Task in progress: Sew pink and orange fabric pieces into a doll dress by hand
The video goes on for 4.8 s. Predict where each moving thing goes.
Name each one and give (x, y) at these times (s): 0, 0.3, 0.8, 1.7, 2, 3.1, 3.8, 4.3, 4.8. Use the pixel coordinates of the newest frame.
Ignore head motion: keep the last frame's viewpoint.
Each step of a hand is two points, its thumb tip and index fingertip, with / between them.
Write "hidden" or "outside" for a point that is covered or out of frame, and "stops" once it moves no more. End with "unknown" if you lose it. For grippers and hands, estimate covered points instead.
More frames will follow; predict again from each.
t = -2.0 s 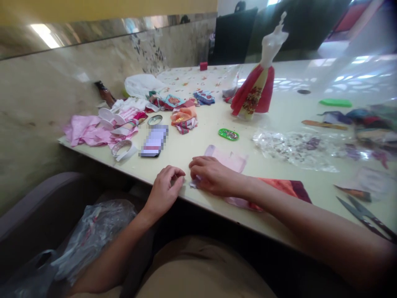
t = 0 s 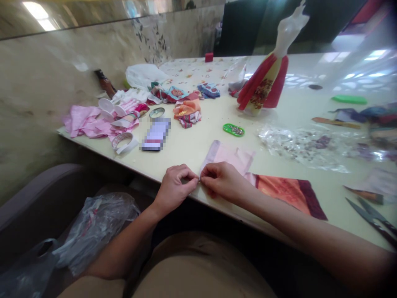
pink and orange fabric piece: (241, 166) (241, 166) (240, 166) (241, 163) (232, 155) (245, 193) (241, 156) (239, 157) (237, 155)
left hand: (196, 178)/(198, 184) (197, 179)/(198, 185) (197, 179)/(197, 186) (195, 178)/(195, 184) (191, 177)/(192, 183) (211, 182)/(214, 183) (199, 192)/(208, 185) (195, 180)/(192, 176) (196, 175)/(195, 177)
right hand: (205, 180)/(202, 185) (203, 181)/(202, 184) (205, 181)/(204, 186) (207, 178)/(205, 183) (220, 175)/(215, 181) (227, 177)/(222, 179) (219, 180)/(222, 179) (219, 180)/(225, 181) (220, 179)/(225, 180)

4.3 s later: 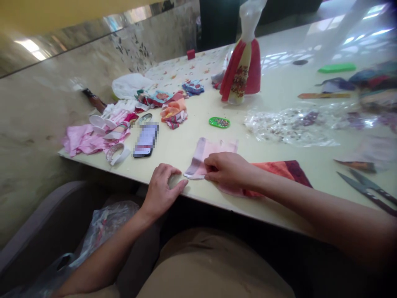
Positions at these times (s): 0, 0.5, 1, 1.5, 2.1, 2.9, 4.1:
left hand: (184, 179)/(181, 175) (185, 173)/(183, 176) (193, 174)/(185, 168) (191, 174)/(185, 167) (193, 175)/(188, 165) (197, 178)/(194, 168) (196, 176)/(193, 168)
right hand: (208, 175)/(213, 175) (209, 174)/(213, 174) (198, 179)/(197, 183) (203, 167)/(202, 170) (198, 174)/(198, 178) (202, 174)/(199, 178) (202, 175)/(201, 180)

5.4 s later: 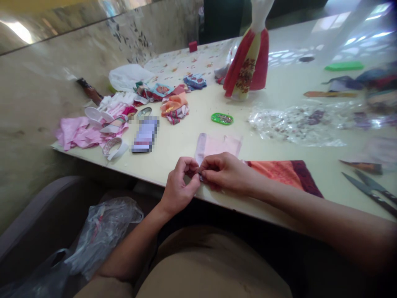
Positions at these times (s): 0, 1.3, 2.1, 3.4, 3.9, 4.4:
pink and orange fabric piece: (231, 148) (231, 150) (231, 150) (241, 169) (237, 171) (248, 177)
left hand: (198, 175)/(196, 168) (199, 173)/(195, 166) (199, 173)/(194, 168) (196, 171)/(199, 173) (191, 170)/(193, 173) (195, 176)/(198, 177)
right hand: (204, 175)/(205, 179) (205, 172)/(206, 179) (203, 173)/(206, 180) (238, 114)/(236, 129) (278, 173)/(259, 179) (291, 195)/(281, 194)

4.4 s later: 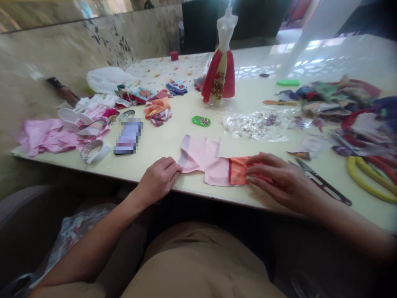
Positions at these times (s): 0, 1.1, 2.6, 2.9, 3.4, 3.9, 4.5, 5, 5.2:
pink and orange fabric piece: (222, 168) (217, 173) (224, 158) (221, 163) (218, 164) stops
left hand: (179, 171)/(181, 172) (187, 170)/(189, 173) (207, 135)/(200, 124) (202, 133)/(196, 125) (202, 134)/(196, 125) (205, 141)/(198, 122) (208, 144)/(200, 121) stops
right hand: (252, 178)/(246, 179) (201, 160)/(200, 163) (210, 129)/(211, 129) (208, 140)/(205, 143) (205, 139)/(203, 144) (203, 141)/(205, 147) stops

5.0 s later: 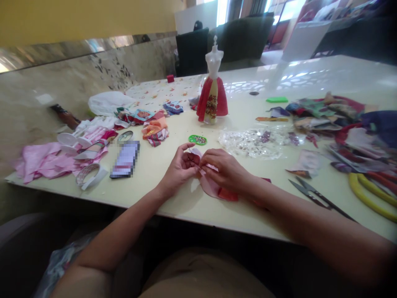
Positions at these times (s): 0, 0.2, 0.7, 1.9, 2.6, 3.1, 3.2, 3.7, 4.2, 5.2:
left hand: (203, 169)/(195, 146) (204, 170)/(196, 146) (203, 170)/(197, 147) (205, 170)/(201, 151) (203, 165)/(198, 167) (199, 165)/(198, 168) (201, 165)/(199, 168) (200, 168)/(198, 170) (199, 169)/(196, 170) (193, 176)/(193, 178)
right hand: (202, 167)/(202, 172) (201, 167)/(202, 171) (200, 167)/(203, 171) (201, 168)/(203, 173) (205, 166)/(205, 171) (205, 166)/(206, 171) (205, 166)/(204, 171) (205, 169)/(206, 173) (210, 160)/(210, 164) (214, 156)/(214, 160)

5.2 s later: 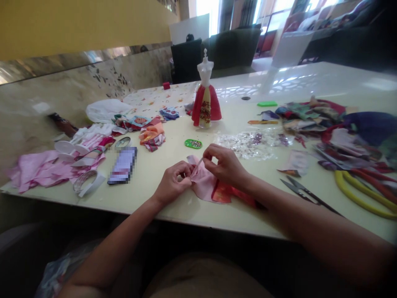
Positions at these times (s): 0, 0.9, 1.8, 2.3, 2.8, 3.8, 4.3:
pink and orange fabric piece: (214, 189) (218, 188) (208, 187) (197, 181) (192, 172) (196, 170) (195, 169)
thin white tape backing strip: (200, 162) (213, 146) hidden hidden hidden hidden hidden
left hand: (189, 179)/(189, 181) (188, 180)/(187, 181) (189, 159)/(185, 168) (173, 162)/(168, 170) stops
right hand: (208, 159)/(209, 163) (221, 141)/(222, 145) (206, 160)/(202, 166) (195, 178)/(190, 181) (192, 189)/(198, 195) (188, 191)/(184, 185) (186, 192)/(186, 191)

